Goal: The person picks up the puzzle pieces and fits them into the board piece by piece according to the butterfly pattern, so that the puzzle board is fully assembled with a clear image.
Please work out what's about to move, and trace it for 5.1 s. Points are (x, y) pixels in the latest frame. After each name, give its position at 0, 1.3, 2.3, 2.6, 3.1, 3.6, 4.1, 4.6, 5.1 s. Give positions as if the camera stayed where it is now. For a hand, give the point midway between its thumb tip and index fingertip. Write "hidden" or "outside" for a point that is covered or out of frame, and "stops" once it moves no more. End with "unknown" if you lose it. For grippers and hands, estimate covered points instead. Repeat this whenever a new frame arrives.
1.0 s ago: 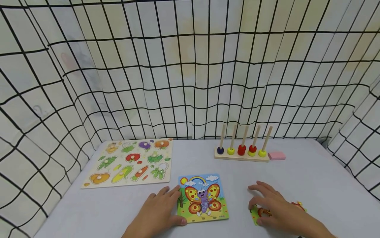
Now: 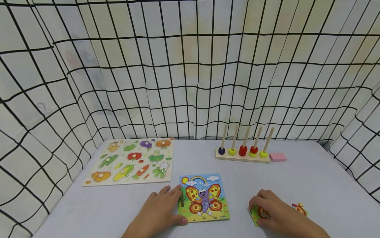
green puzzle piece with butterfly wing: (259, 214) (253, 215) (216, 200) (207, 198) (196, 201) (190, 205) (188, 209) stops
right hand: (244, 216) (242, 209) (205, 197) (198, 194) (189, 195) (183, 199) (183, 204) stops

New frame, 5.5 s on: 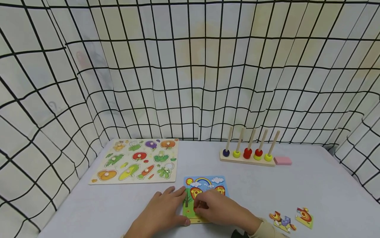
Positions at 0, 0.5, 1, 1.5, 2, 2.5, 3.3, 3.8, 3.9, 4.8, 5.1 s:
right hand: (186, 210) (201, 209) (225, 203) (241, 201) (256, 205) (260, 213) (264, 220) (265, 219) (265, 220) (265, 215) (264, 213)

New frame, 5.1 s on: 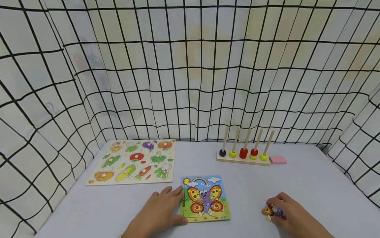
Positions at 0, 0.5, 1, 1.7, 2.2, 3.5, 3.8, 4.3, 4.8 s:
puzzle piece with purple butterfly body: (274, 213) (272, 214) (262, 212) (239, 208) (220, 209) (204, 209) stops
right hand: (259, 212) (263, 207) (253, 205) (230, 202) (212, 203) (195, 203) (193, 203) (191, 205) (192, 207)

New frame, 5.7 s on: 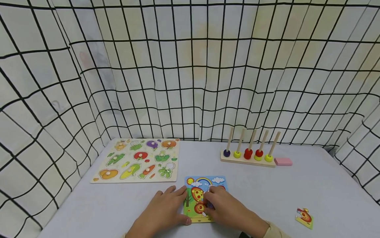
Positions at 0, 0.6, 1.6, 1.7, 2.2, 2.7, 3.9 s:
right hand: (196, 209) (199, 217) (216, 218) (220, 215) (244, 202) (258, 201) (281, 205)

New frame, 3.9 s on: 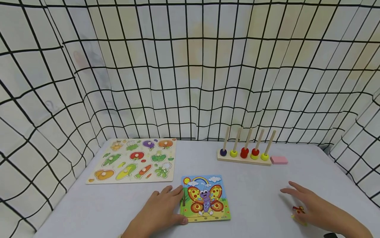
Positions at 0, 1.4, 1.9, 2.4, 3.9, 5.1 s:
yellow-edged puzzle piece with orange wing: (299, 213) (299, 213) (297, 210) (296, 210) (293, 206) (264, 200)
right hand: (277, 203) (283, 214) (282, 212) (281, 212) (276, 202) (257, 193)

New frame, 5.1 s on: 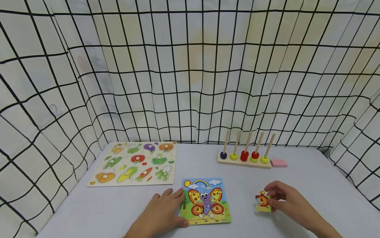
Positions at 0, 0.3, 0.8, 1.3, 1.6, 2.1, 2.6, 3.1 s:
yellow-edged puzzle piece with orange wing: (264, 202) (253, 201) (235, 203) (223, 207) (220, 206) (219, 208) stops
right hand: (257, 195) (247, 196) (229, 197) (218, 200) (213, 202) (212, 204) stops

